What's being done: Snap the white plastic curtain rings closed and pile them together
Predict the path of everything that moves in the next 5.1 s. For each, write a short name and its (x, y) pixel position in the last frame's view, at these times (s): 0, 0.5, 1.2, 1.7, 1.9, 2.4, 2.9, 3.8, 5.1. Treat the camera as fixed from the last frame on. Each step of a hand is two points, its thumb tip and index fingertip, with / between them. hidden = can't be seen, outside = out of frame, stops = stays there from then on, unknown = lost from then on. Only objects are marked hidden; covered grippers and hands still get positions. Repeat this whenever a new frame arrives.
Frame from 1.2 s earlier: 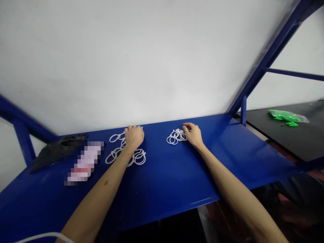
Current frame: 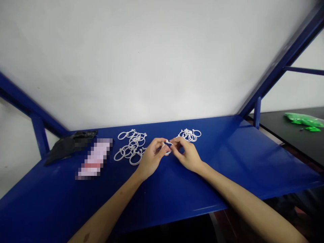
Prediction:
white plastic curtain ring: (167, 148) (165, 150) (186, 135) hidden hidden hidden hidden hidden hidden
white plastic curtain ring: hidden hidden hidden (150, 150) (152, 147) (164, 148) (165, 151) (165, 153) (180, 132)
left hand: (168, 146)/(167, 141) (163, 146)/(165, 147) (147, 153)/(151, 150) (151, 146)/(152, 147) (152, 142)/(156, 142) (164, 145)/(164, 141) (164, 148)/(165, 147) (163, 148)/(168, 149) (173, 134)/(171, 128)
right hand: (172, 147)/(170, 143) (171, 152)/(168, 153) (185, 132)/(183, 131) (184, 133)/(182, 131) (176, 140)/(173, 137) (168, 150)/(167, 146) (171, 152)/(167, 153) (171, 155)/(167, 157) (180, 129)/(178, 130)

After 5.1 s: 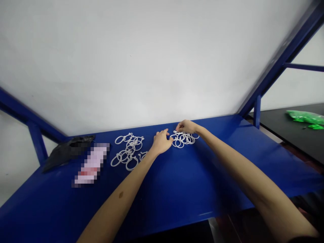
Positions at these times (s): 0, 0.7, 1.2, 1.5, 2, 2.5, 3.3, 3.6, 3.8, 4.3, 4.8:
white plastic curtain ring: hidden (148, 161) (158, 154) (163, 161) (158, 157) (159, 160) (190, 131) (192, 133) (194, 134) stops
white plastic curtain ring: hidden hidden (155, 161) (151, 157) hidden hidden (146, 155) (146, 155) (148, 156) (152, 155) (157, 153)
left hand: (171, 137)/(169, 130) (149, 154)/(149, 156) (161, 162)/(159, 149) (156, 157)/(156, 146) (158, 152)/(160, 153) (159, 157)/(162, 159) (146, 153)/(149, 147) (145, 153)/(146, 153) (142, 153)/(148, 150) (146, 155)/(149, 158) (152, 151)/(155, 151)
right hand: (178, 131)/(176, 132) (161, 157)/(160, 155) (164, 153)/(163, 151) (164, 155)/(161, 156) (162, 155)/(161, 154) (165, 159)/(162, 163) (190, 127)/(187, 126) (193, 129)/(192, 129) (193, 129)/(191, 129) (196, 127)/(194, 126) (161, 156)/(156, 147)

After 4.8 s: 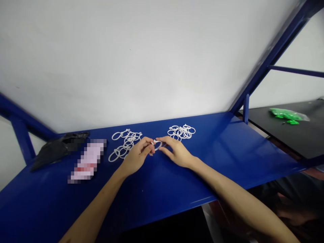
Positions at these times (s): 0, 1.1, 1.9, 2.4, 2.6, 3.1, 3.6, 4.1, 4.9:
white plastic curtain ring: (157, 145) (185, 123) (179, 125) (179, 125) (179, 125) (179, 125) (179, 125) hidden hidden
white plastic curtain ring: hidden hidden hidden hidden (134, 135) (134, 132) (141, 136) (148, 142) (158, 145)
left hand: (152, 144)/(154, 145) (138, 141)/(139, 138) (140, 140)/(140, 139) (141, 141)/(138, 139) (137, 141)/(136, 140) (133, 131)/(133, 132) (134, 132)/(137, 131) (144, 135)/(147, 134) (153, 142)/(155, 138)
right hand: (161, 148)/(156, 140) (187, 125)/(185, 124) (187, 126)/(183, 125) (183, 127)/(180, 126) (177, 131)/(174, 130) (172, 137)/(168, 135) (169, 140)/(165, 139) (164, 147)/(160, 143) (163, 145)/(163, 141)

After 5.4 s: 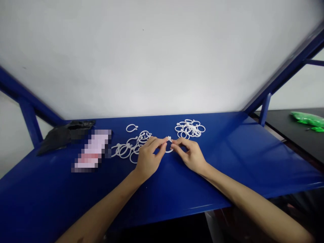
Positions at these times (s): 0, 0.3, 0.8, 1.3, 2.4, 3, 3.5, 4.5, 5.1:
white plastic curtain ring: (169, 145) (169, 147) (169, 143) (194, 129) hidden hidden hidden hidden hidden
white plastic curtain ring: hidden hidden hidden hidden (150, 127) (168, 145) (168, 150) (196, 129) hidden
left hand: (165, 142)/(170, 139) (168, 147)/(173, 143) (166, 143)/(172, 140) (158, 141)/(162, 134) (149, 131)/(151, 134) (165, 142)/(167, 140) (166, 147)/(169, 149) (142, 138)/(148, 137) (149, 143)/(151, 142)
right hand: (172, 145)/(173, 149) (174, 147)/(172, 150) (175, 144)/(172, 145) (190, 128)/(187, 130) (177, 139)/(173, 136) (172, 145)/(169, 143) (171, 150)/(167, 150) (194, 130)/(190, 127) (172, 151)/(167, 143)

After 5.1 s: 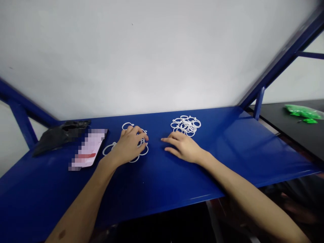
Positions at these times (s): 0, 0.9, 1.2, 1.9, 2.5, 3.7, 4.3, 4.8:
white plastic curtain ring: (143, 138) (163, 137) (164, 142) (168, 139) (200, 125) hidden hidden hidden
white plastic curtain ring: hidden hidden hidden hidden (143, 139) (163, 144) (171, 133) (165, 141)
left hand: (145, 140)/(147, 139) (165, 145)/(166, 146) (162, 140)/(163, 138) (161, 144)/(163, 143) (143, 136)/(141, 139) (162, 150)/(166, 143) (158, 150)/(162, 136) (159, 138)/(156, 135)
right hand: (168, 147)/(162, 139) (165, 142)/(169, 143) (167, 142)/(168, 143) (174, 139)/(170, 140) (200, 124)/(198, 123) (168, 141)/(164, 140) (176, 133)/(173, 126) (168, 140)/(164, 133)

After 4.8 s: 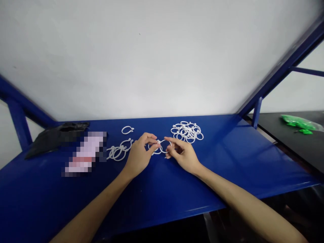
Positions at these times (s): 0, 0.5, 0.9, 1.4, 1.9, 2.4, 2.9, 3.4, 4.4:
white plastic curtain ring: (166, 146) (163, 149) (172, 140) (185, 130) hidden hidden hidden hidden hidden
white plastic curtain ring: (156, 148) (156, 148) (156, 148) (155, 147) (156, 149) (164, 146) (163, 153) (181, 126) hidden
white plastic curtain ring: hidden hidden hidden hidden hidden (154, 159) (154, 159) (153, 158) (161, 145)
left hand: (159, 144)/(156, 140) (160, 144)/(160, 142) (155, 145)/(162, 138) (152, 151)/(153, 153) (156, 139)/(157, 143) (161, 144)/(160, 140) (158, 147)/(163, 151) (150, 152)/(155, 150) (158, 143)/(156, 138)
right hand: (168, 146)/(164, 138) (167, 150)/(167, 151) (174, 139)/(171, 141) (181, 128)/(181, 128) (165, 151)/(161, 140) (168, 146)/(166, 142) (168, 154)/(165, 157) (183, 124)/(181, 123) (165, 145)/(165, 139)

